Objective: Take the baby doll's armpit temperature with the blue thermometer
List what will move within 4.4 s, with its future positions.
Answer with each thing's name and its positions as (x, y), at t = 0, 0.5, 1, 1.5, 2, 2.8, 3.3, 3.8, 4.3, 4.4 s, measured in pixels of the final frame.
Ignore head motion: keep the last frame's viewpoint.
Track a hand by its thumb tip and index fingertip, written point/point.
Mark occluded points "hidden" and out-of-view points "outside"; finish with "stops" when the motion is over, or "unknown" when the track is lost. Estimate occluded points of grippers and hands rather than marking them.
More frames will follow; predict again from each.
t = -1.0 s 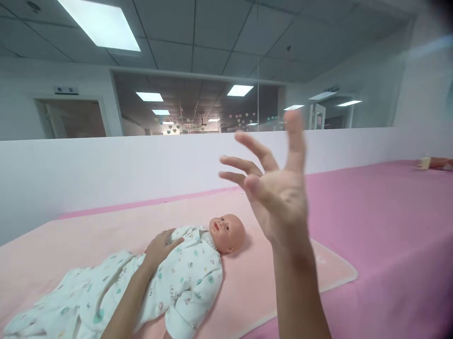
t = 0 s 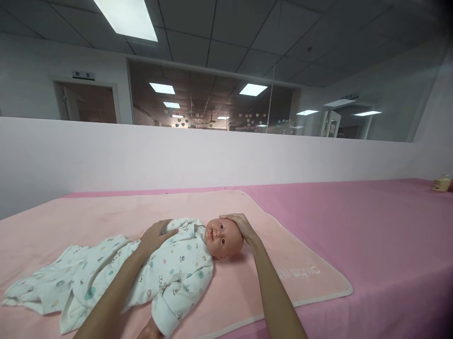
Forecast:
left hand: (177, 229)/(173, 221) (178, 228)/(175, 221) (178, 229)/(176, 221) (178, 228)/(175, 221) (178, 228)/(175, 221) (177, 228)/(175, 221) (178, 228)/(175, 221) (173, 225)/(166, 215) (171, 226)/(171, 221) (171, 226)/(171, 221)
right hand: (227, 217)/(221, 218) (229, 215)/(223, 217) (230, 216)/(224, 218) (230, 216)/(223, 218) (230, 214)/(224, 214) (230, 214)/(225, 216) (230, 214)/(226, 215) (234, 211)/(230, 212) (198, 239)/(190, 243) (196, 236)/(189, 238)

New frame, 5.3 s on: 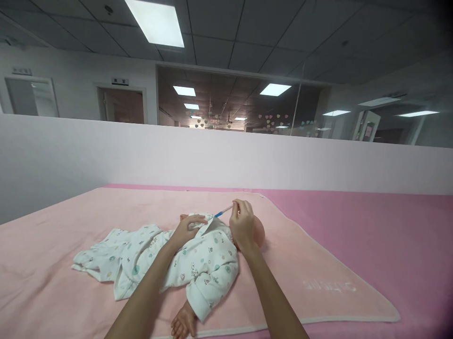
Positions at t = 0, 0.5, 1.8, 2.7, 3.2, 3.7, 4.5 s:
glass thermometer with blue end: (226, 210) (206, 214) (204, 221) (204, 223) (205, 223) (206, 227) (269, 277)
left hand: (201, 229)/(208, 223) (192, 215)/(196, 210) (195, 211)/(196, 220) (195, 212)/(195, 225) (195, 211)/(196, 225) (198, 212)/(198, 226) (221, 233)/(222, 231)
right hand: (236, 204)/(231, 203) (225, 211)/(220, 210) (219, 214)/(215, 219) (216, 214)/(215, 224) (217, 214)/(215, 223) (209, 219)/(210, 225) (269, 272)/(273, 286)

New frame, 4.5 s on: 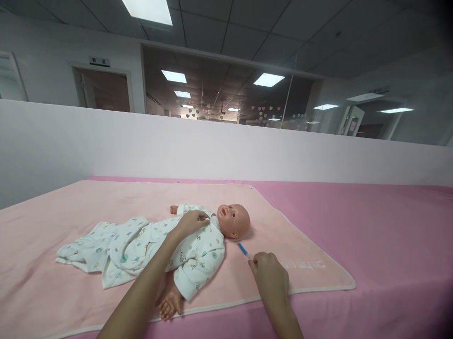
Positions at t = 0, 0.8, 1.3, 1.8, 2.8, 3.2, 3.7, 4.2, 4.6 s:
left hand: (209, 222)/(210, 220) (205, 216)/(208, 213) (206, 217)/(212, 216) (205, 219)/(210, 217) (204, 219)/(209, 217) (203, 218)/(207, 220) (199, 219)/(204, 217) (197, 218)/(200, 214) (192, 230)/(196, 222)
right hand: (252, 256)/(254, 267) (209, 222)/(204, 222) (210, 220)/(202, 217) (208, 220)/(200, 217) (208, 220)/(202, 216) (210, 220)/(204, 220) (210, 221)/(202, 219) (210, 223)/(203, 222) (197, 227)/(194, 225)

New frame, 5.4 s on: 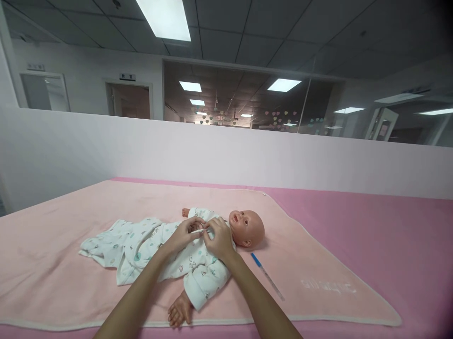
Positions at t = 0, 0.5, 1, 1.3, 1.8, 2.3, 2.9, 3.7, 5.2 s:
left hand: (204, 232)/(207, 225) (199, 234)/(205, 227) (201, 233)/(206, 226) (201, 233)/(204, 221) (200, 229)/(202, 217) (198, 225)/(199, 221) (186, 246)/(188, 240) (182, 242)/(189, 229) (181, 240)/(190, 222)
right hand: (208, 231)/(205, 231) (207, 230)/(203, 231) (208, 231)/(205, 232) (208, 230)/(205, 231) (207, 231)/(204, 228) (207, 229)/(204, 230) (188, 235)/(191, 235) stops

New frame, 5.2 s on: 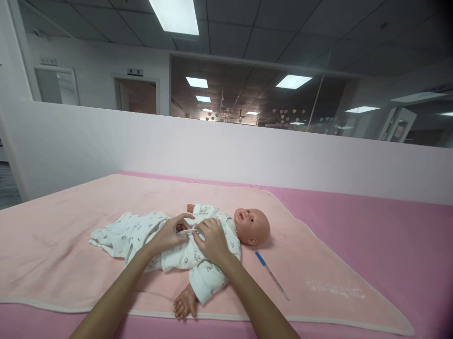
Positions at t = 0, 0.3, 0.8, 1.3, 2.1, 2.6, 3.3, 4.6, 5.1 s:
glass thermometer with blue end: (272, 275) (272, 275) (272, 275) (272, 275) (272, 275) (272, 275) (235, 220) (254, 231) (262, 262)
left hand: (186, 235)/(196, 218) (186, 235)/(195, 216) (187, 235)/(195, 217) (191, 236)/(194, 231) (191, 235)/(192, 236) (190, 224)/(194, 213) (213, 213)/(215, 209) (208, 206)/(212, 204) (218, 214)/(220, 212)
right hand: (195, 232)/(196, 232) (195, 231)/(197, 233) (196, 230)/(197, 233) (197, 228)/(198, 232) (197, 229)/(198, 233) (271, 263)/(275, 252) (241, 221)/(238, 224) (238, 217)/(240, 203) (249, 249)/(245, 245)

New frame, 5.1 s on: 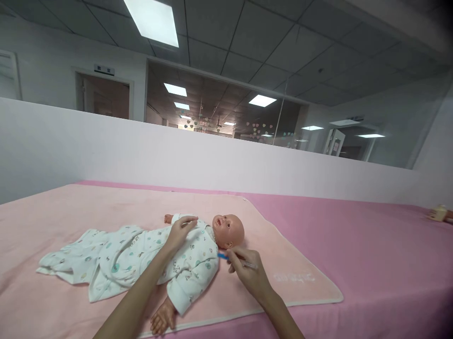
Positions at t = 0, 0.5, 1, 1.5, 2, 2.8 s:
left hand: (198, 221)/(200, 219) (205, 232)/(206, 232) (204, 231)/(206, 231) (201, 228)/(204, 229) (201, 225)/(204, 229) (187, 239)/(190, 236)
right hand: (226, 251)/(223, 248) (233, 281)/(231, 260) (219, 243)/(212, 239) (204, 231)/(197, 226) (204, 230)/(197, 226) (205, 231)/(197, 230)

